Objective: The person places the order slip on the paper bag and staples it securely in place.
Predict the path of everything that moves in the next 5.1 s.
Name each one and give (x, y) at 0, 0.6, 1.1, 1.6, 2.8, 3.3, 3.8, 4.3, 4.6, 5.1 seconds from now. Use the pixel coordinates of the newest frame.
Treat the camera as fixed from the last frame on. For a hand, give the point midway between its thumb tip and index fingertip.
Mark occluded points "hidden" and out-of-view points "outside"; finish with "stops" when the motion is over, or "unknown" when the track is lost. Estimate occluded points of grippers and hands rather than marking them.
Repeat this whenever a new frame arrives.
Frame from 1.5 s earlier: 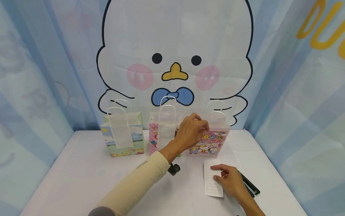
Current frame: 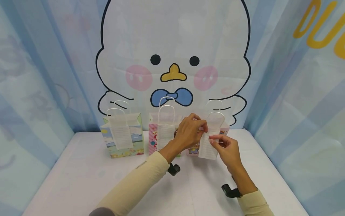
black stapler: (245, 183) (245, 183) (245, 183) (241, 182) (235, 168) (228, 148) (224, 129) (216, 124) (213, 124) (210, 124)
right hand: (211, 138) (221, 145) (234, 162) (238, 173) (232, 170) (226, 150) (221, 132) (214, 126) (213, 126) (211, 127)

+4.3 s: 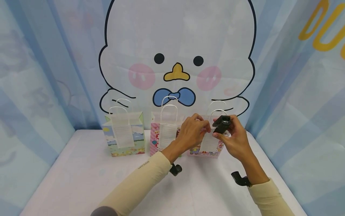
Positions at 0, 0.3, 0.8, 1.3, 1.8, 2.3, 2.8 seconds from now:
black stapler: (222, 125) (218, 125) (216, 125) (217, 125) (233, 123) (244, 142) (237, 165)
right hand: (217, 127) (215, 127) (213, 128) (214, 127) (228, 122) (239, 139) (233, 163)

